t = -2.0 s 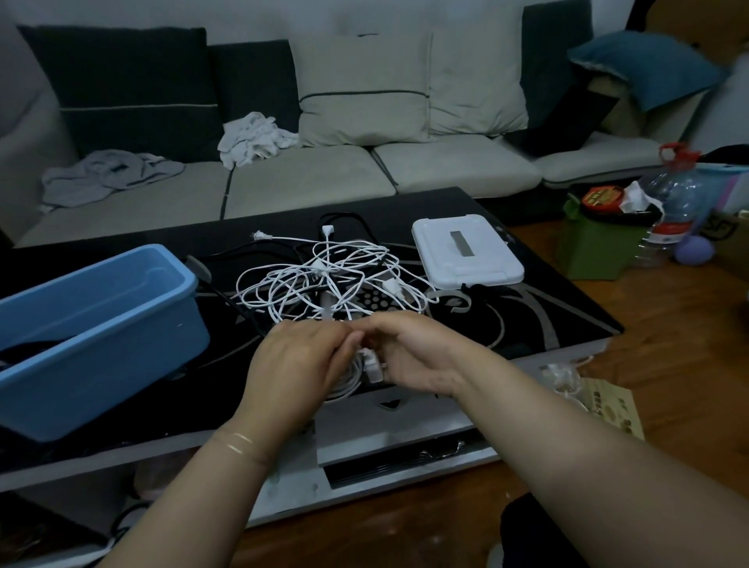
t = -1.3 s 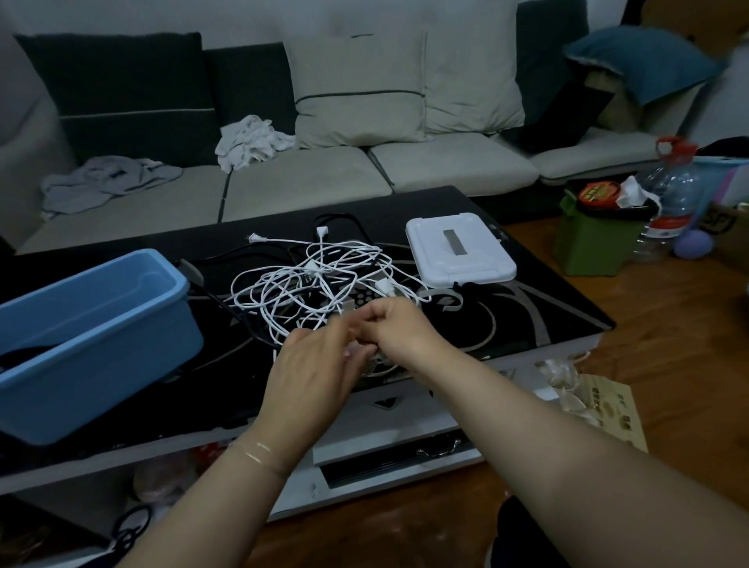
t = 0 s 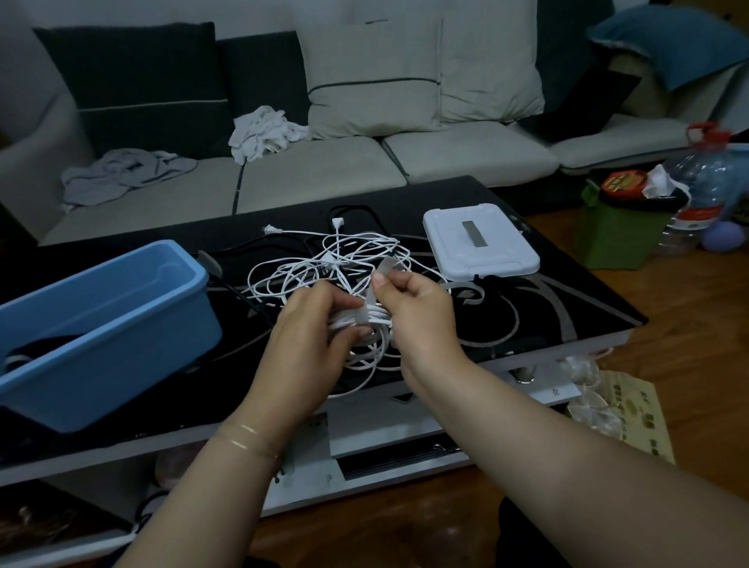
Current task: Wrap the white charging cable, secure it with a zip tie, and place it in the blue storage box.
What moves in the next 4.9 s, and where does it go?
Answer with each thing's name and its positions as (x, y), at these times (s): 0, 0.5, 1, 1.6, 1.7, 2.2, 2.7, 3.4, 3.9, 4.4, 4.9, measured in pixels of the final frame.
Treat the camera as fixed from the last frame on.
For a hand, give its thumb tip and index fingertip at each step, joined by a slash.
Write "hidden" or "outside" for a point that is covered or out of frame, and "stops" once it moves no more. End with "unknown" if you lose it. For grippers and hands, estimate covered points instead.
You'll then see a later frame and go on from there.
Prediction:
coiled white charging cable with tie: (366, 337) (380, 340) (389, 344) (358, 344) (354, 345) (336, 344) (349, 350) (350, 351) (343, 374) (337, 359) (340, 358)
left hand: (367, 325)/(360, 306) (374, 328)/(369, 311) (382, 325)/(378, 314) (359, 309)/(353, 299) (354, 309)/(349, 294) (338, 304)/(343, 288) (341, 324)/(346, 284) (340, 340)/(340, 299) (331, 350)/(339, 316) (350, 342)/(331, 302) (331, 323)/(323, 319)
right hand: (371, 273)/(370, 276) (353, 283)/(359, 285) (368, 276)/(368, 278) (350, 277)/(349, 280) (346, 283)/(339, 284) (330, 290)/(326, 298) (336, 304)/(342, 280) (332, 318)/(338, 295) (341, 346)/(327, 318) (349, 325)/(337, 300) (353, 324)/(349, 318)

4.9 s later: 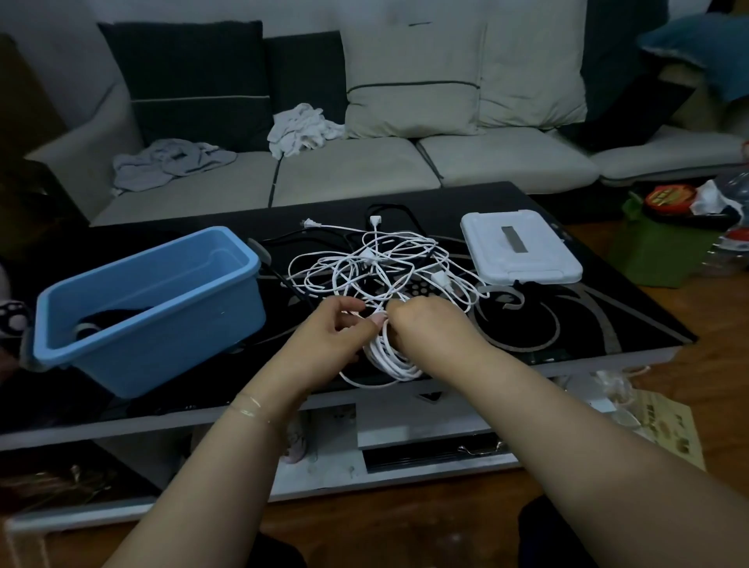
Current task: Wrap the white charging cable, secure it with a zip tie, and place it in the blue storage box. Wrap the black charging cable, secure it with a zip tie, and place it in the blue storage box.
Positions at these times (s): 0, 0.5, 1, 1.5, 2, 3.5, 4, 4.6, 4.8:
coiled white charging cable with tie: (389, 349) (370, 346) (204, 224) (190, 286) stops
black charging cable: (290, 286) (290, 286) (290, 286) (290, 286) (290, 286) (375, 285) (372, 268) (327, 242) (343, 222)
left hand: (380, 315)/(371, 311) (363, 321)/(361, 322) (178, 208)/(173, 209) (195, 244)/(187, 258) (329, 281)/(321, 263) (380, 318)/(390, 305) (297, 238)/(311, 258) (321, 254)/(320, 219) (331, 239)/(337, 219)
right hand: (398, 318)/(393, 313) (363, 321)/(371, 296) (357, 320)/(366, 272) (378, 317)/(382, 286) (392, 321)/(388, 310) (384, 247)/(353, 280) (382, 279)/(375, 289) (354, 313)/(353, 322) (381, 266)/(374, 282)

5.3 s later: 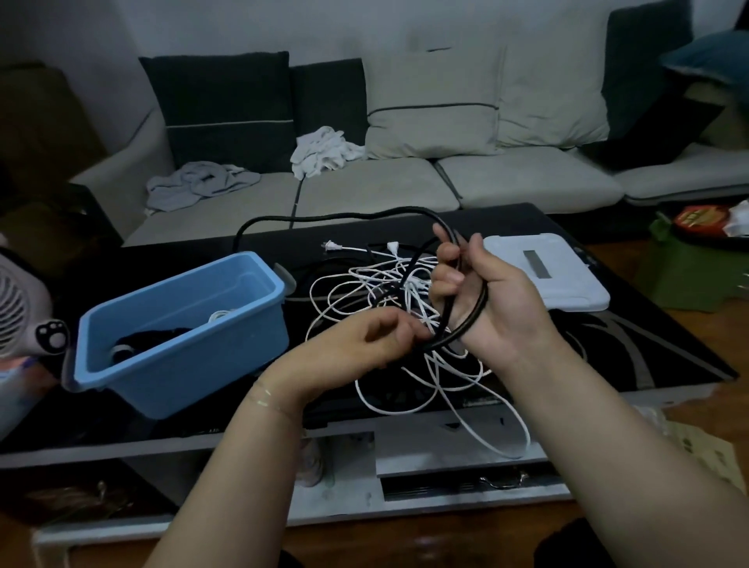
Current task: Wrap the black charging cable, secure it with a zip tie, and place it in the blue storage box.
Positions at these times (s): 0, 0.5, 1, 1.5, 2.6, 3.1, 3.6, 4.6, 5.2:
black charging cable: (445, 269) (365, 301) (296, 362) (405, 372) (308, 402) (379, 396) (376, 397) (397, 316) (455, 350)
tangle of white cables: (398, 307) (398, 307) (398, 307) (398, 307) (398, 307) (398, 307) (416, 313) (441, 291) (454, 299)
left hand: (418, 324)/(431, 337) (342, 326)/(350, 329) (264, 291)/(311, 300) (416, 429)/(392, 470) (314, 308)/(326, 321) (385, 364)/(387, 352) (336, 280)/(348, 278) (394, 202)/(408, 212) (394, 287)/(361, 332)
right hand: (461, 234)/(427, 230) (428, 281)/(408, 316) (353, 447)/(359, 456) (465, 272)/(401, 325) (370, 478)/(364, 460) (402, 316)/(393, 313) (406, 384)/(395, 388) (413, 412)/(411, 409) (487, 251)/(474, 250)

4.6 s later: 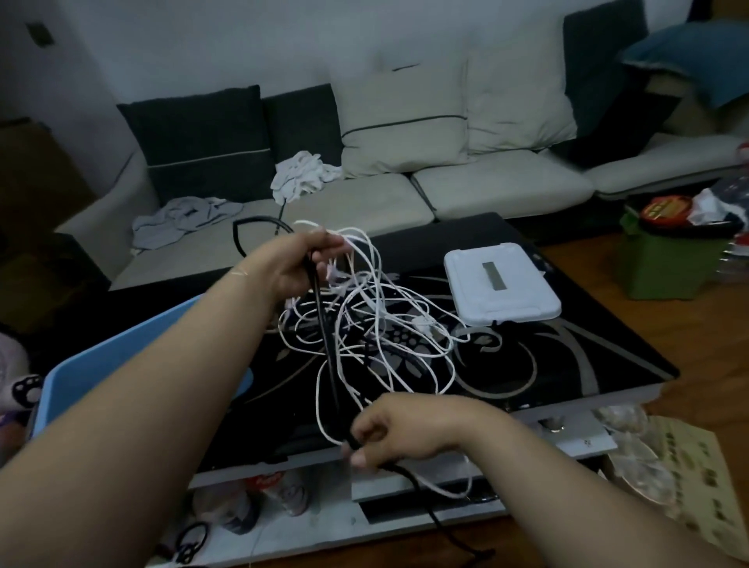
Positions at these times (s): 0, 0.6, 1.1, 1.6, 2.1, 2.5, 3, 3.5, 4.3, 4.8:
black charging cable: (330, 351) (392, 377) (392, 375) (329, 328) (288, 352) (271, 381) (237, 389) (271, 391) (370, 409) (361, 352)
tangle of white cables: (372, 322) (384, 330) (384, 330) (392, 323) (375, 321) (385, 334) (377, 334) (373, 336) (379, 333) (374, 328)
left hand: (331, 238)/(342, 247) (340, 318)/(313, 363) (342, 249)/(364, 299) (334, 229)/(347, 238) (308, 249)/(318, 263) (334, 322)/(328, 343) (269, 318)/(283, 338) (264, 318)/(276, 324) (326, 312)/(355, 353) (357, 272)/(369, 279)
right hand: (348, 444)/(353, 439) (419, 278)/(404, 280) (390, 298)/(381, 290) (328, 342)/(338, 356) (388, 300)/(400, 312) (338, 330)/(359, 316) (427, 270)/(421, 285) (446, 302)/(460, 273) (348, 334)/(349, 348) (350, 321)/(343, 325)

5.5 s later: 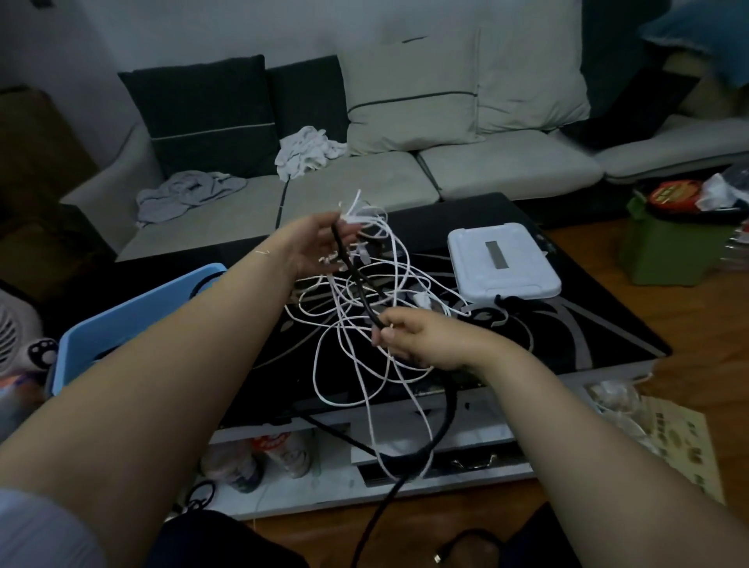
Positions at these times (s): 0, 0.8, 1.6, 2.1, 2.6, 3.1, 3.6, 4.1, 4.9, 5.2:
black charging cable: (374, 316) (431, 372) (437, 372) (433, 378) (347, 338) (384, 343) (435, 340) (359, 366) (442, 318) (450, 321)
tangle of white cables: (372, 302) (376, 309) (362, 303) (372, 308) (373, 302) (373, 302) (373, 302) (373, 302) (379, 316) (378, 319)
left hand: (343, 213)/(348, 220) (350, 284)/(328, 294) (342, 180)/(333, 214) (364, 268)/(347, 297) (351, 248)/(357, 254) (362, 259)/(373, 268) (328, 246)/(358, 269) (351, 269)/(358, 268) (317, 265)/(335, 279) (327, 244)/(324, 290)
right hand: (381, 332)/(373, 343) (397, 291)/(381, 297) (415, 278)/(407, 289) (402, 291)/(394, 306) (344, 359)/(349, 350) (368, 279)/(346, 292) (444, 242)/(439, 267) (363, 324)/(357, 361) (472, 232)/(454, 265) (456, 239)/(428, 248)

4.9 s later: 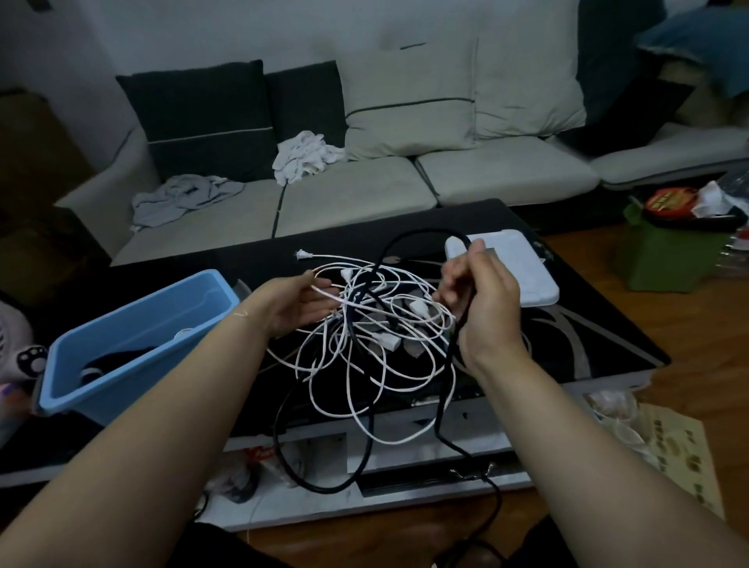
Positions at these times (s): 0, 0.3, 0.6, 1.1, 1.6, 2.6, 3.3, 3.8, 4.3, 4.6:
black charging cable: (439, 328) (446, 330) (404, 332) (401, 307) (404, 307) (403, 330) (482, 318) (425, 378) (444, 351) (455, 324)
tangle of white cables: (374, 326) (373, 328) (366, 331) (366, 331) (366, 331) (366, 331) (366, 331) (366, 331) (366, 331) (354, 313)
left hand: (312, 272)/(330, 285) (322, 251)/(318, 296) (378, 364)/(368, 293) (345, 287)/(362, 269) (347, 288)/(360, 294) (407, 256)/(401, 231) (364, 288)/(355, 281) (382, 321)/(373, 315) (336, 294)/(328, 302) (268, 236)/(274, 251)
right hand: (468, 240)/(451, 273) (452, 247)/(424, 256) (456, 251)/(430, 258) (464, 255)/(448, 253) (428, 261)/(445, 261) (450, 255)/(438, 270) (480, 233)/(379, 298) (375, 328)/(376, 349) (453, 261)/(431, 277) (514, 258)/(490, 252)

